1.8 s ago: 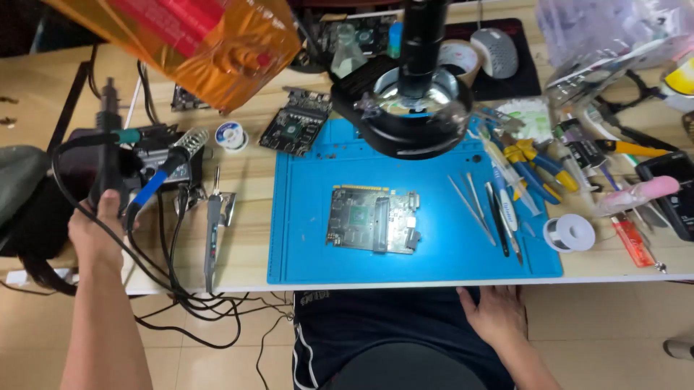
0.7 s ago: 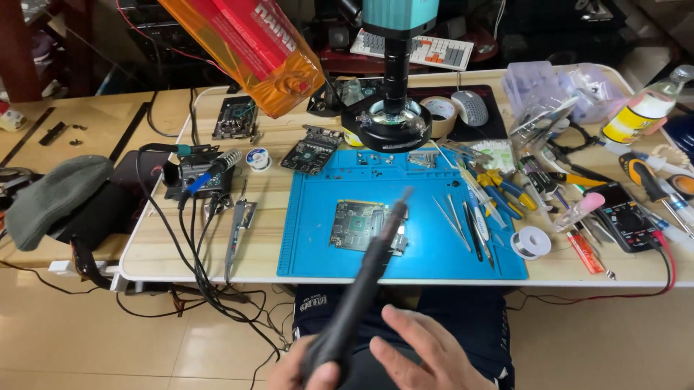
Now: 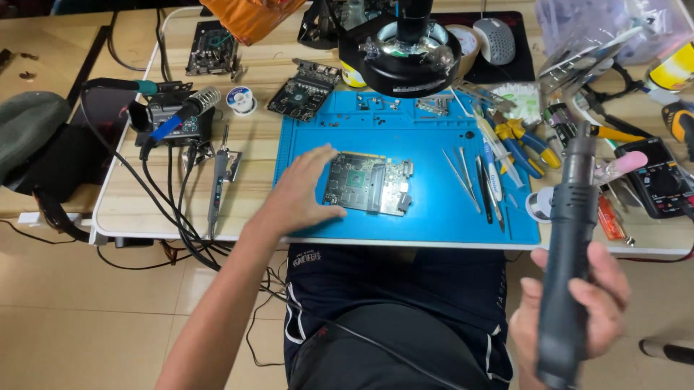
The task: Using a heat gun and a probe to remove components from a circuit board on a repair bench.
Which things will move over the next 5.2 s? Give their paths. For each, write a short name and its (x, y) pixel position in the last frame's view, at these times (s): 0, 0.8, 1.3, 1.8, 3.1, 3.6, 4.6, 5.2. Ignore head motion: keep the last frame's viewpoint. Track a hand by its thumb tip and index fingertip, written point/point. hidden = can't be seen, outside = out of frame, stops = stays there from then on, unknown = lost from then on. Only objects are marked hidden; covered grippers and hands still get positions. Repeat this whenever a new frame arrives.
black hot air gun: (567, 260) (567, 266) (607, 261) (586, 281) (607, 305) (609, 300) (605, 271) (500, 186)
black tweezers: (484, 191) (484, 191) (484, 191) (484, 191) (484, 191) (501, 208) hidden (355, 169)
left hand: (347, 216)/(337, 151) (347, 212)/(341, 139) (347, 210)/(343, 138) (348, 209)/(345, 143) (470, 195)/(469, 194) (490, 203)/(491, 202) (414, 138)/(400, 115) (362, 174)/(362, 167)
right hand: (531, 275)/(577, 282) (553, 306)/(601, 268) (570, 270)/(635, 262) (578, 319)/(616, 284) (589, 334)/(648, 324) (586, 330)/(644, 317) (603, 303)/(652, 288) (478, 192)/(500, 167)

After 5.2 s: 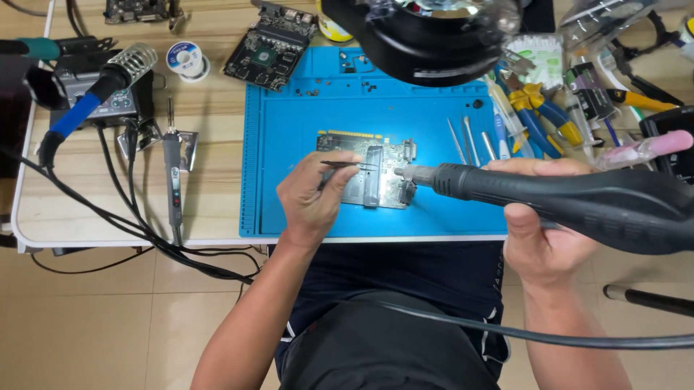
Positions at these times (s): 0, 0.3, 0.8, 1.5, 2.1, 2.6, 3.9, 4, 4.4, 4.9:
black hot air gun: (542, 198) (526, 178) (524, 168) (518, 163) (511, 165) (507, 163) (500, 161) stops
left hand: (356, 168)/(354, 159) (362, 159)/(362, 151) (367, 164)/(366, 152) (361, 156)/(358, 147) (364, 156)/(361, 149) (368, 162)/(365, 154) (359, 159)/(357, 156) stops
right hand: (514, 208)/(540, 169) (481, 188)/(480, 162) (477, 182)/(472, 158) (475, 176)/(482, 148) (459, 173)/(482, 142) (458, 176)/(479, 143) (454, 172)/(474, 143) stops

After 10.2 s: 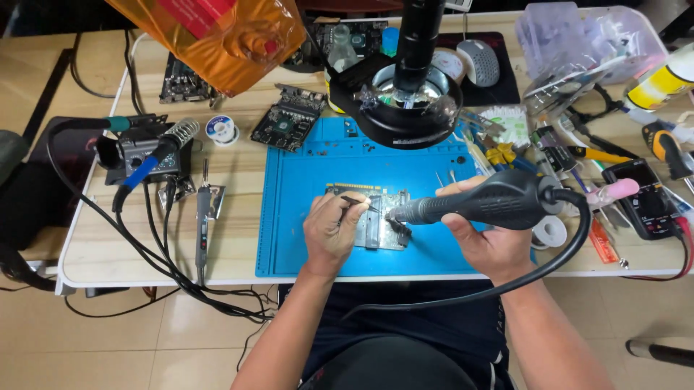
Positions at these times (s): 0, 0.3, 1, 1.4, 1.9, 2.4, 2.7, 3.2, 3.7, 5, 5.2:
black hot air gun: (477, 203) (470, 204) (473, 204) (472, 204) (470, 203) (471, 204) (473, 200) (475, 199) (471, 198) (463, 205) (464, 205)

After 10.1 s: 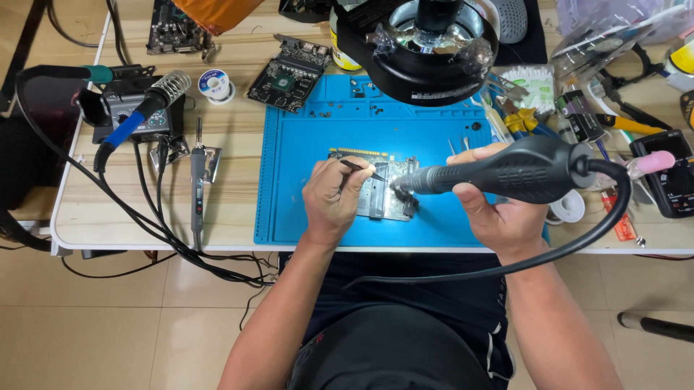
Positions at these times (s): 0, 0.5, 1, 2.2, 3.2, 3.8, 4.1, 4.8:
black hot air gun: (493, 173) (492, 174) (496, 175) (482, 178) (478, 179) (480, 172) (488, 170) (490, 172)
right hand: (456, 182)/(473, 155) (455, 184)/(473, 156) (457, 184)/(475, 158) (449, 190)/(464, 163) (446, 189)/(462, 164) (446, 183)/(461, 158) (451, 181)/(465, 155) (450, 186)/(462, 161)

